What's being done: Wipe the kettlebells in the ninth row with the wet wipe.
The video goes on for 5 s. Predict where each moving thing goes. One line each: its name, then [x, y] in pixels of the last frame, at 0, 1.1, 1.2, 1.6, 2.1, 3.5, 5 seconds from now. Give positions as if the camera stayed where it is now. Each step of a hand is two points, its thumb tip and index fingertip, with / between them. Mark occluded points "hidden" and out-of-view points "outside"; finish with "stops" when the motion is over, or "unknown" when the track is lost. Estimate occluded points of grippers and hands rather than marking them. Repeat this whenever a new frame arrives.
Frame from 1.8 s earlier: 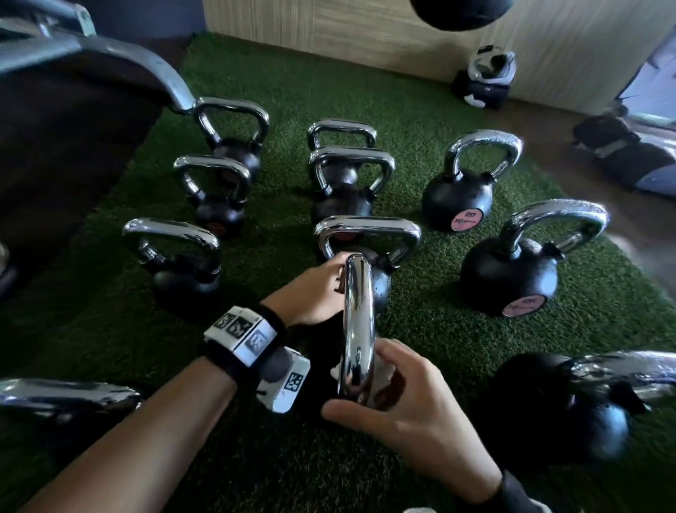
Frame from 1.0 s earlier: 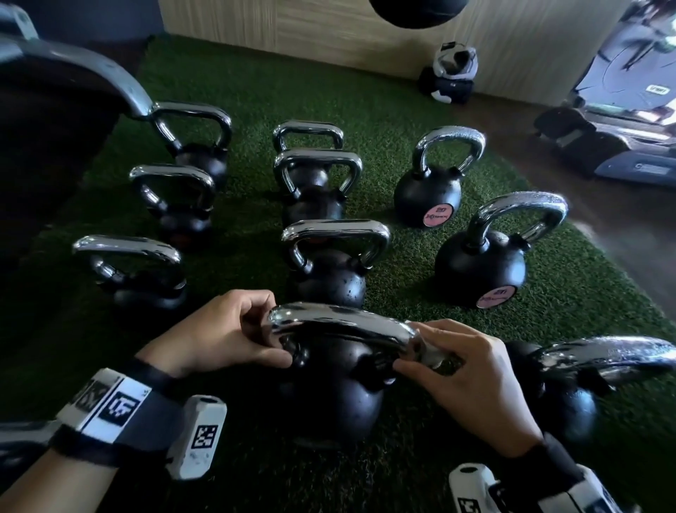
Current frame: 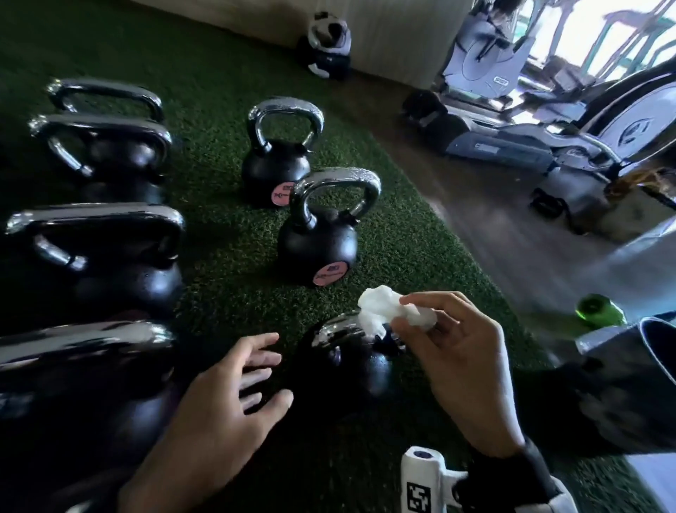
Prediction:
black kettlebell with chrome handle: [349, 356] [352, 343] [351, 344] [355, 343] [358, 344] [382, 345] [367, 349]
white wet wipe: [384, 310] [409, 308] [394, 306] [419, 319] [422, 354] [418, 301] [314, 309]
left hand: [296, 402]/[288, 345] [360, 353]/[343, 328] [357, 353]/[341, 326] [355, 352]/[337, 323] [353, 351]/[333, 319] [411, 305]/[414, 290] [320, 316]/[315, 303]
right hand: [393, 326]/[401, 309] [431, 307]/[428, 293] [416, 307]/[406, 291] [442, 325]/[434, 314] [412, 359]/[408, 373] [375, 348]/[386, 337] [375, 383]/[390, 368]

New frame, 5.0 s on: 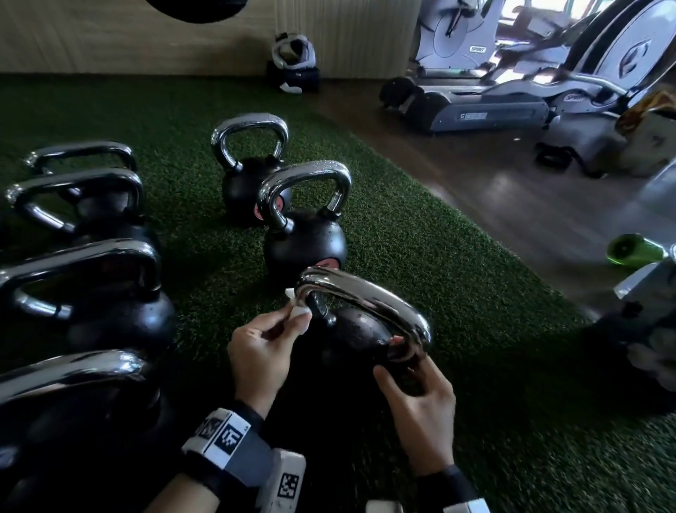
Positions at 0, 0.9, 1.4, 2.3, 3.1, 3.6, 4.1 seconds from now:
white wet wipe: [298, 309] [341, 270] [342, 257] [354, 387] [333, 333] [369, 332] [414, 336]
left hand: [305, 315]/[298, 303] [344, 276]/[340, 266] [341, 263]/[345, 256] [358, 403]/[350, 390] [337, 343]/[326, 343] [327, 327]/[363, 336] [394, 383]/[336, 318]
right hand: [376, 373]/[387, 354] [357, 337]/[361, 313] [359, 337]/[362, 308] [358, 338]/[361, 317] [394, 337]/[396, 322] [375, 359]/[378, 334] [417, 353]/[424, 336]

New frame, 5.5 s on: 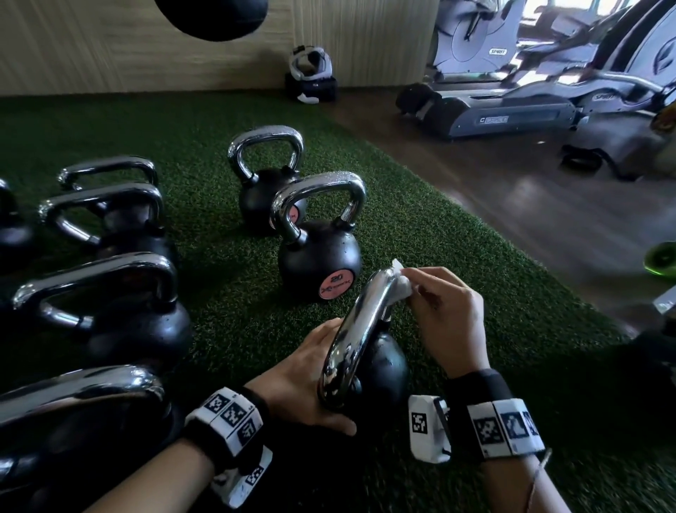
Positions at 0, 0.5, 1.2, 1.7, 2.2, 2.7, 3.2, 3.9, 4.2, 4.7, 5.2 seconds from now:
white wet wipe: [397, 283] [368, 335] [346, 410] [357, 387] [359, 353] [351, 303] [355, 297] [398, 310] [395, 310] [416, 330] [450, 309]
left hand: [360, 425]/[359, 328] [360, 422]/[350, 321] [357, 399]/[357, 333] [356, 428]/[357, 340] [360, 429]/[365, 341] [358, 423]/[352, 328] [356, 412]/[356, 330] [377, 387]/[325, 342] [357, 361]/[322, 343] [342, 353]/[341, 364] [304, 383]/[330, 373]
right hand: [406, 290]/[404, 272] [382, 344]/[371, 329] [355, 409]/[352, 397] [358, 376]/[342, 380] [352, 355]/[354, 343] [369, 320]/[392, 314] [388, 300]/[399, 308] [395, 312]/[382, 300] [360, 329]/[369, 310] [382, 334]/[401, 325] [432, 312]/[425, 304]

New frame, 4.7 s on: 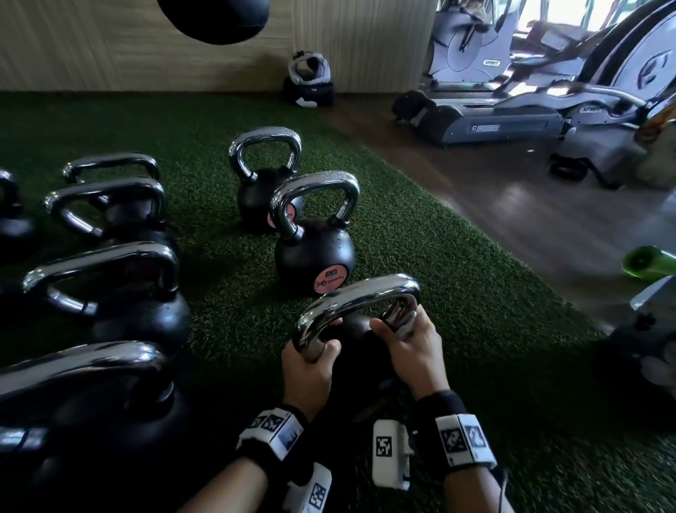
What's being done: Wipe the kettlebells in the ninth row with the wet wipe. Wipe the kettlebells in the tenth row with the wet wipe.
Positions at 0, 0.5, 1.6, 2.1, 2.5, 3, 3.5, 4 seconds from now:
black kettlebell with chrome handle: [356, 344] [352, 350] [345, 315] hidden hidden hidden hidden hidden
black kettlebell with chrome handle: [315, 240] [315, 240] [315, 240] [317, 239] [313, 242] [319, 237] [320, 238] [316, 166]
white wet wipe: [405, 320] [437, 300] [382, 165] [340, 160] [331, 172] [358, 186] [357, 224] [330, 126]
left hand: [335, 340]/[334, 352] [299, 367]/[323, 358] [271, 245]/[267, 231] [313, 232]/[298, 241] [311, 234]/[299, 242] [312, 231]/[301, 234] [312, 240]/[304, 232] [293, 112]/[306, 127]
right hand: [373, 323]/[391, 316] [420, 303]/[414, 295] [373, 164]/[368, 152] [339, 163]/[339, 155] [336, 180]/[327, 167] [359, 181]/[350, 170] [354, 216]/[348, 210] [334, 128]/[333, 111]

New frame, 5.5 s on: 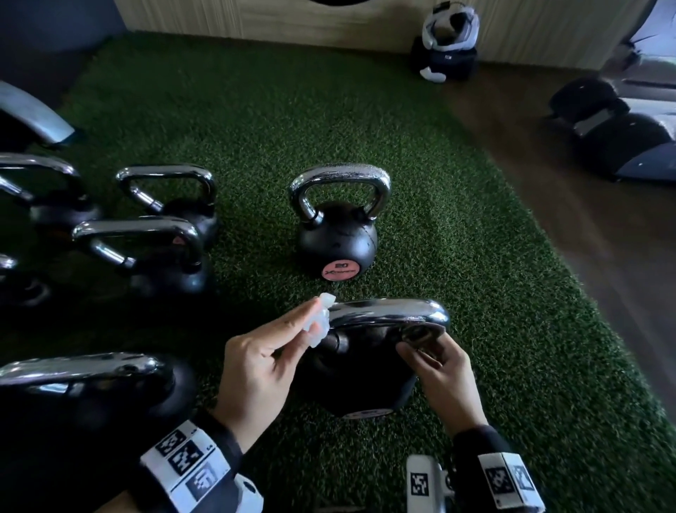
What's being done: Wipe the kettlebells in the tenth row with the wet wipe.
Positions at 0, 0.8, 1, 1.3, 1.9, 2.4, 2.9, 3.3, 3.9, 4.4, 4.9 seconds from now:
black kettlebell with chrome handle: [367, 358] [367, 357] [366, 357] [366, 350] [359, 349] [363, 349] [368, 350] [360, 342] [361, 352] [361, 352] [370, 352]
white wet wipe: [319, 319] [312, 344] [314, 340] [333, 304] [346, 301] [350, 277] [367, 325] [372, 387] [318, 299] [347, 286] [417, 301]
left hand: [315, 332]/[317, 304] [322, 359]/[326, 350] [321, 354]/[327, 343] [335, 310]/[332, 300] [343, 297]/[343, 281] [349, 286]/[347, 261] [365, 337]/[362, 316] [375, 404]/[373, 390] [313, 302]/[307, 292] [326, 285]/[325, 268] [395, 423]/[331, 324]
right hand: [401, 350]/[406, 339] [400, 348]/[404, 334] [401, 356]/[407, 343] [400, 406]/[397, 393] [369, 352]/[380, 311] [369, 355]/[382, 314] [370, 348]/[381, 314] [372, 356]/[383, 317] [390, 244]/[385, 233] [344, 306]/[332, 268] [408, 312]/[413, 284]

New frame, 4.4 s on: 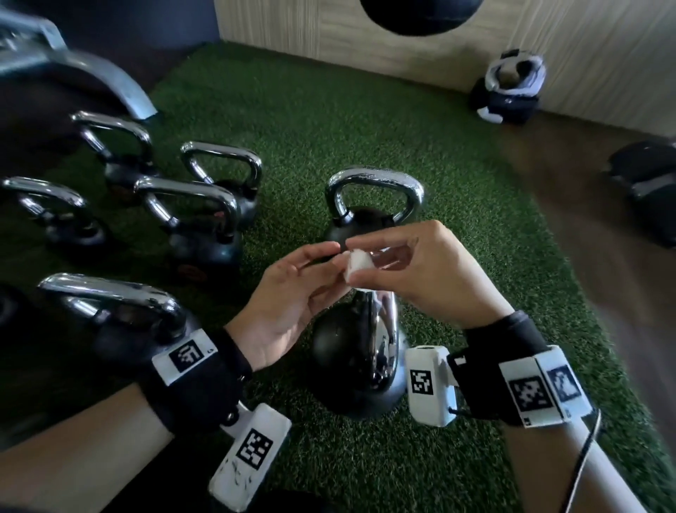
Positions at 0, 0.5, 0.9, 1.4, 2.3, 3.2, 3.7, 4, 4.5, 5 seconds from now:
white wet wipe: [358, 265] [425, 301] [405, 315] [390, 307] [407, 271] [367, 361] [368, 368] [368, 358] [365, 349] [386, 315]
left hand: [340, 261]/[342, 247] [380, 420]/[338, 313] [386, 384]/[360, 316] [366, 391]/[376, 302] [360, 392]/[364, 308] [357, 392]/[362, 308] [358, 404]/[369, 307] [362, 407]/[376, 312] [363, 403]/[377, 304] [356, 397]/[372, 304]
right hand: [351, 280]/[348, 244] [414, 311]/[424, 284] [400, 322]/[406, 299] [382, 304]/[389, 291] [403, 280]/[407, 258] [357, 369]/[363, 354] [362, 368]/[359, 354] [360, 358]/[344, 357] [355, 356]/[348, 347] [366, 330]/[378, 316]

